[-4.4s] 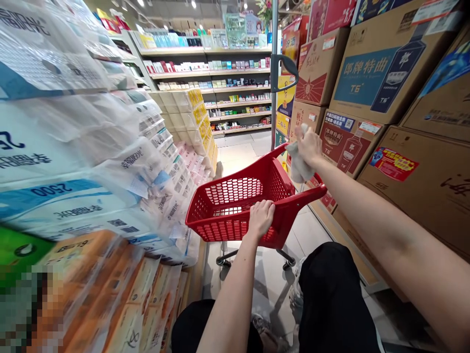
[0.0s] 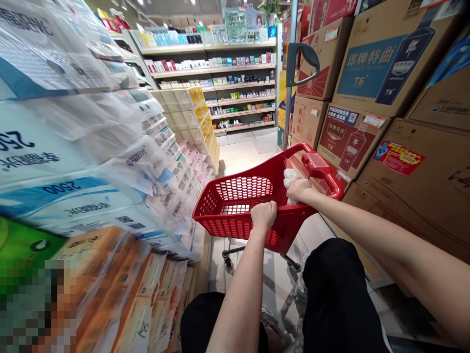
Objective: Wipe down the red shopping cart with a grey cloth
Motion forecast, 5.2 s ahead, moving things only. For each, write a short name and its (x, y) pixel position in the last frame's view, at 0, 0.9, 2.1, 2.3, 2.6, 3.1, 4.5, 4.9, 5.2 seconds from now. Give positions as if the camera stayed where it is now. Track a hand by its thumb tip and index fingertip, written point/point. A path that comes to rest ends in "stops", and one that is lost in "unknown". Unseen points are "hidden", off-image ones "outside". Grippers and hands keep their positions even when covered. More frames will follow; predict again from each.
red shopping cart: (258, 201) hidden hidden (251, 195) stops
grey cloth: (292, 181) (304, 184) (285, 195) (285, 193) (306, 182) (287, 188) (280, 189) (286, 188) (274, 191)
right hand: (291, 191)/(294, 180) (300, 186)/(307, 189) (286, 194)/(287, 189) (290, 200)/(284, 192) (307, 184)/(308, 184) (290, 192)/(289, 183) (285, 203)/(275, 192) (288, 198)/(283, 187) (269, 199)/(266, 194)

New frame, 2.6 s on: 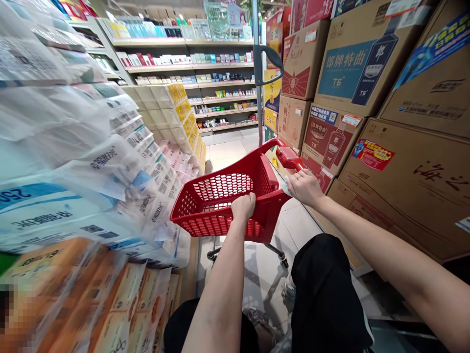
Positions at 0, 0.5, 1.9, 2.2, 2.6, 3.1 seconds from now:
grey cloth: (289, 180) (271, 188) (264, 188) (269, 188) (258, 191) (284, 186)
left hand: (251, 198)/(251, 200) (249, 195)/(248, 203) (248, 196)/(253, 199) (245, 195)/(253, 192) (241, 194)/(248, 190) (245, 195)/(253, 192)
right hand: (289, 183)/(291, 182) (273, 191)/(273, 182) (269, 202)/(259, 192) (272, 197)/(266, 186) (253, 199)/(250, 194) (282, 190)/(283, 181)

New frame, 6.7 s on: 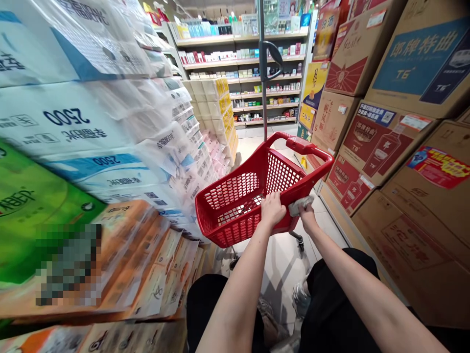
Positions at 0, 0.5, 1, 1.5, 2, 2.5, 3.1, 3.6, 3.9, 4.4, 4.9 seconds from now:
red shopping cart: (257, 194) (256, 194) (255, 195) (258, 195) (261, 193) (266, 194) (269, 192) stops
grey cloth: (300, 206) (312, 177) (310, 178) (303, 182) (297, 188) (285, 198) (304, 187) (315, 182) (298, 194) (316, 183) (317, 183)
left hand: (282, 206)/(282, 195) (284, 208)/(281, 194) (276, 204)/(273, 199) (257, 209)/(253, 217) (260, 208)/(257, 215) (268, 207)/(264, 214) (270, 206)/(265, 213) (270, 207)/(266, 214) (270, 207)/(265, 214) (270, 207)/(266, 214) (275, 205)/(270, 212)
right hand: (299, 204)/(300, 202) (309, 179)/(308, 173) (306, 185)/(302, 174) (294, 191)/(292, 187) (296, 189)/(296, 188) (286, 197)/(286, 197) (300, 190)/(297, 188) (311, 189)/(310, 181) (290, 201)/(290, 193) (313, 186)/(313, 178) (313, 195)/(316, 179)

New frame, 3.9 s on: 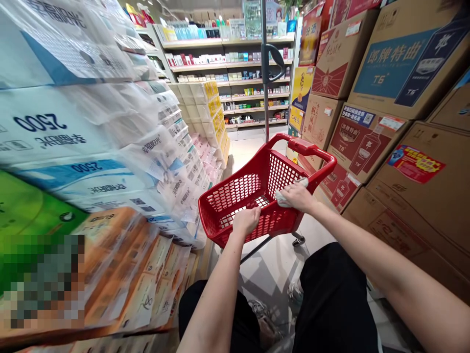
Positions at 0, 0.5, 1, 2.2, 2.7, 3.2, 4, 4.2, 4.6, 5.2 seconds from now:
grey cloth: (288, 194) (304, 182) (305, 183) (306, 184) (309, 182) (310, 183) (307, 197) (307, 196) (288, 214) (276, 215)
left hand: (261, 208)/(257, 215) (261, 209)/(257, 216) (265, 206)/(261, 213) (270, 208)/(266, 214) (272, 206)/(269, 213) (273, 206)/(269, 213) (269, 207)/(265, 214) (270, 207)/(266, 214) (269, 209)/(265, 213) (255, 212)/(253, 221)
right hand: (280, 202)/(280, 193) (301, 186)/(301, 178) (302, 194)/(304, 179) (299, 193)/(307, 181) (302, 189)/(311, 178) (304, 190)/(315, 178) (305, 201)/(311, 189) (302, 198)/(309, 188) (288, 217)/(291, 206) (274, 221)/(276, 209)

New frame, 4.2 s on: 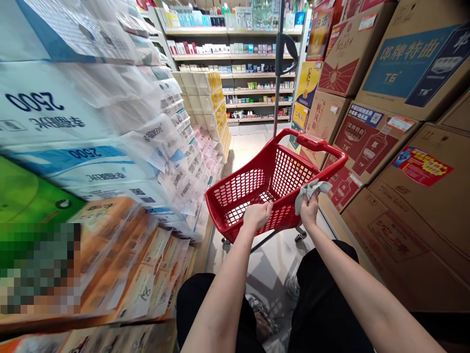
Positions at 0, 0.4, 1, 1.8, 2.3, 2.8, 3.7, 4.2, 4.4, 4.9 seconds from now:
grey cloth: (311, 193) (290, 211) (278, 212) (300, 205) hidden hidden hidden (297, 189) (302, 186) (314, 170)
left hand: (273, 203)/(268, 210) (272, 205)/(267, 209) (258, 208)/(255, 217) (256, 208)/(253, 218) (257, 209)/(254, 218) (258, 207)/(256, 216) (256, 204)/(254, 214) (255, 204)/(253, 215) (255, 205)/(254, 214) (252, 206)/(250, 215)
right hand: (305, 196)/(313, 185) (290, 214)/(293, 203) (276, 217)/(278, 205) (301, 208)/(300, 200) unknown

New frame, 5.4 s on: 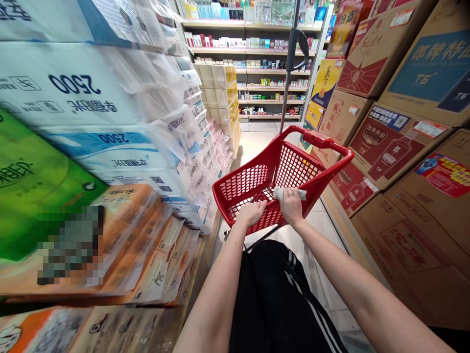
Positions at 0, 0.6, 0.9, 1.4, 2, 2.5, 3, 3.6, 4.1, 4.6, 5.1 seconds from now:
grey cloth: (286, 194) (314, 177) (313, 177) (313, 178) (288, 192) (276, 197) (258, 206) (248, 213) (275, 196) (314, 175) (304, 182)
left hand: (266, 202)/(262, 210) (265, 202)/(262, 211) (259, 200)/(259, 206) (242, 207)/(240, 218) (243, 207)/(242, 217) (243, 208)/(242, 218) (243, 207)/(243, 217) (241, 206)/(242, 219) (243, 206)/(243, 217) stops
right hand: (283, 197)/(282, 190) (316, 181)/(314, 175) (316, 181)/(314, 174) (314, 180)/(316, 176) (280, 198)/(284, 194) (270, 206)/(272, 201) (259, 211)/(260, 206) (248, 218)/(249, 210) (274, 201)/(277, 195) (315, 174)/(317, 172) (298, 190)/(305, 182)

